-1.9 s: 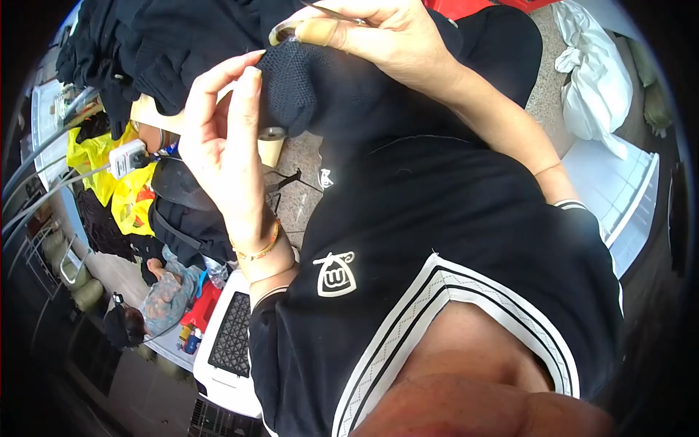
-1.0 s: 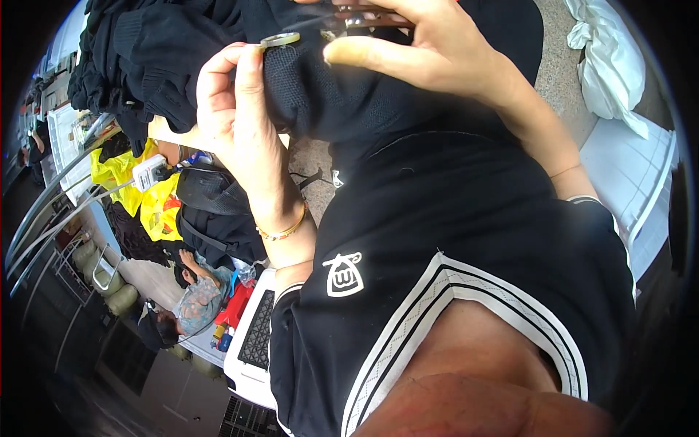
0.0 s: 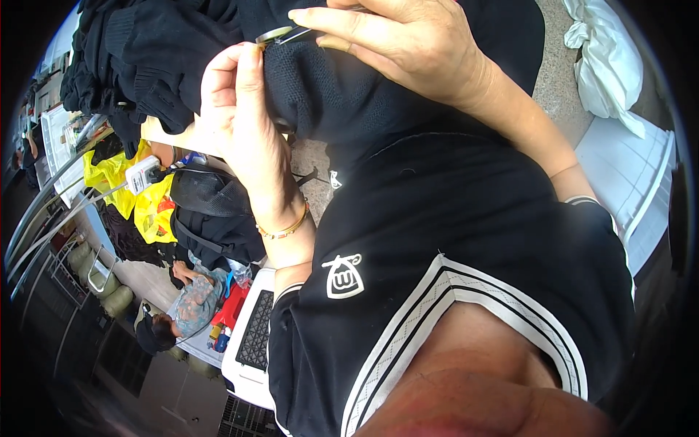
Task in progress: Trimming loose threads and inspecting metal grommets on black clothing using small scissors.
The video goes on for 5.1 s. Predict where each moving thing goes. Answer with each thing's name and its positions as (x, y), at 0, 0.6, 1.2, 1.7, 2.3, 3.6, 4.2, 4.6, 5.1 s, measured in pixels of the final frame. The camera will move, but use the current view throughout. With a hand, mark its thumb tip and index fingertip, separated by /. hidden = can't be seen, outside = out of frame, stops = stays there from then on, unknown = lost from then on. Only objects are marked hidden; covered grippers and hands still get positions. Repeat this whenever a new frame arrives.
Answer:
small metal thread snips: (310, 32) (313, 24) (310, 26) (313, 25) (317, 23) hidden (379, 2) outside outside
black knit cardigan with buttons: (322, 82) (327, 78) (329, 78) (331, 80) (335, 77) (330, 80) (322, 81) (363, 49) (368, 67)
left hand: (243, 56)/(249, 44) (251, 54)/(258, 42) (283, 50)/(262, 41) (261, 58)/(254, 49) (268, 57)/(258, 47) (223, 89)/(206, 65) (225, 119)/(220, 96) (256, 44)/(255, 10) (296, 53)/(300, 20)
right hand: (343, 31)/(316, 7) (348, 8)/outside (346, 10)/outside (351, 10)/outside (352, 22)/outside outside (338, 32)/(324, 10) outside outside

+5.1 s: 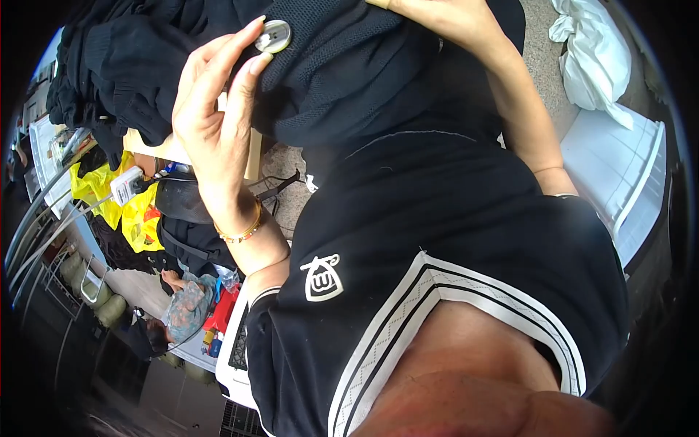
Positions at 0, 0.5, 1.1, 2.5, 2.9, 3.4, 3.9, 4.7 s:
small metal thread snips: outside (321, 13) (321, 17) (313, 19) (311, 14) (307, 8) (304, 1) (245, 42)
black knit cardigan with buttons: (339, 71) (320, 74) (325, 76) (320, 77) (362, 91) (304, 76) (286, 78) (283, 87)
left hand: (265, 60)/(267, 27) (242, 46)/(246, 27) (261, 39)/(264, 18) (256, 35)/(263, 17) (294, 23)/(295, 17) (204, 60)/(218, 32) (212, 93)/(182, 63) (209, 83)/(199, 62)
right hand: outside (328, 25)/outside (331, 18)/outside (315, 22)/(282, 8) (367, 15)/outside outside (301, 23)/outside (263, 49)/(219, 38)

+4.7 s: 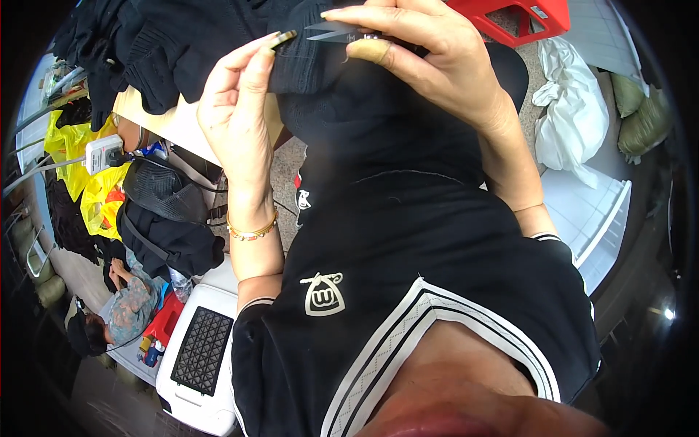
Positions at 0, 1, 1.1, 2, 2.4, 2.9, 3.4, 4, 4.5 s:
small metal thread snips: (352, 34) (340, 37) (341, 36) (350, 30) (351, 41) (355, 35) (357, 38) (390, 21) (449, 5)
black knit cardigan with buttons: (339, 93) (344, 96) (345, 96) (348, 92) (348, 95) (356, 94) (357, 99) (353, 94) (375, 70)
left hand: (266, 59)/(261, 34) (267, 49)/(274, 33) (267, 48)/(274, 33) (273, 46)/(279, 32) (272, 47)/(279, 33) (282, 45)/(288, 31) (281, 48)/(286, 35) (273, 50)/(276, 39) (291, 55)/(267, 33)
right hand: (356, 48)/(338, 17) (344, 41)/(328, 12) (343, 41)/(327, 14) (353, 39)/(343, 11) (357, 45)/(343, 15) (361, 39)/(349, 13) (369, 35)/(362, 15) (385, 33)/outside (412, 4)/outside

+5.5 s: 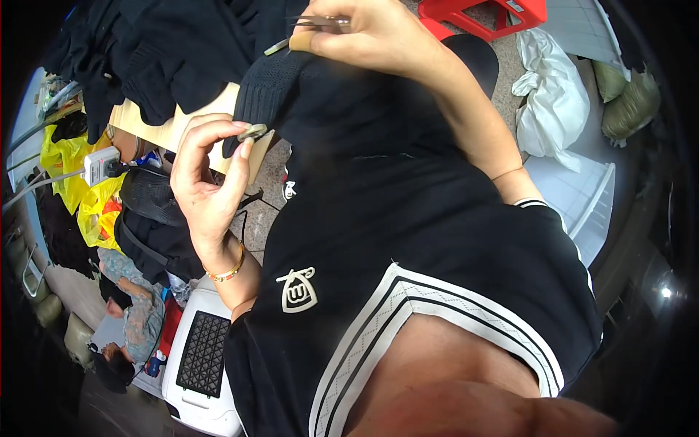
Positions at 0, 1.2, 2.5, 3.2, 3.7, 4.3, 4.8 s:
small metal thread snips: (325, 22) (418, 28) (382, 32) outside hidden hidden (464, 40)
black knit cardigan with buttons: (339, 93) (320, 106) (289, 93) (318, 34) (295, 90) (328, 115) (332, 103)
left hand: (245, 145)/(237, 126) (49, 203)/(26, 197) (71, 191)/(50, 179) (117, 82)/(114, 69) (120, 151)/(118, 141) (273, 183)/(278, 156) (228, 141)/(235, 134)
right hand: (298, 44)/(308, 30) (390, 27)/(388, 8) (391, 32)/(378, 18) outside (505, 54)/(482, 34) (426, 148)/(411, 131) (443, 56)/(437, 58)

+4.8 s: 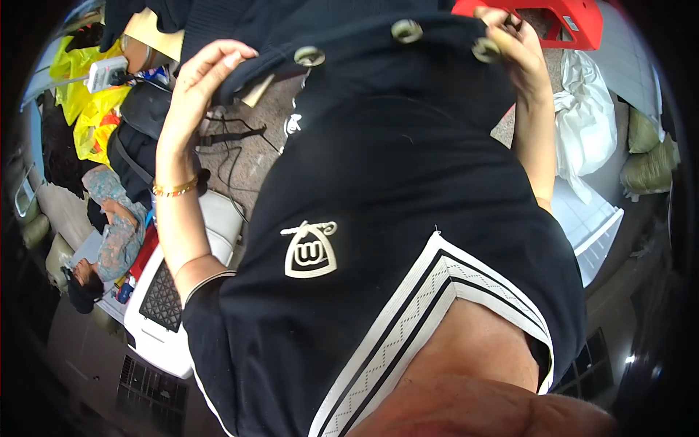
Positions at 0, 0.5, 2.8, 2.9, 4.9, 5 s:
small metal thread snips: (511, 22) hidden (535, 70) (538, 75) stops
black knit cardigan with buttons: (355, 44) (368, 31) hidden hidden hidden hidden
left hand: (237, 62)/(246, 58) (286, 35)/(297, 8) unknown
right hand: (485, 30)/(478, 30) outside (524, 62)/(523, 52) (525, 66)/(525, 57) stops

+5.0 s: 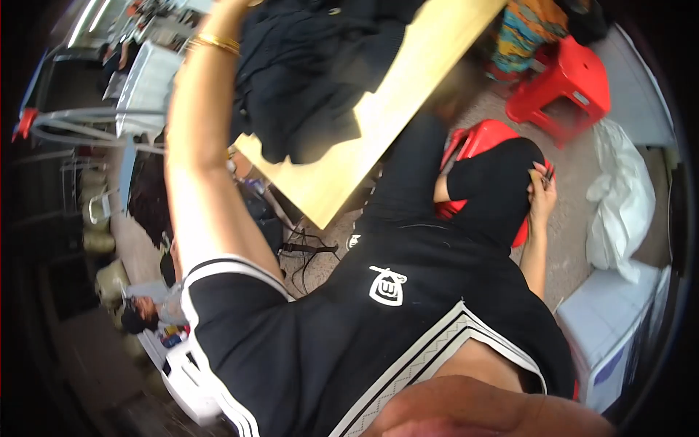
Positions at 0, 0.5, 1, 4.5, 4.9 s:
black knit cardigan with buttons: (306, 60) (298, 72) (298, 59) (314, 139) (341, 182)
left hand: outside (282, 49)/(261, 38) (232, 43)/(228, 48) (477, 235)/(497, 189) (300, 166)/(304, 145)

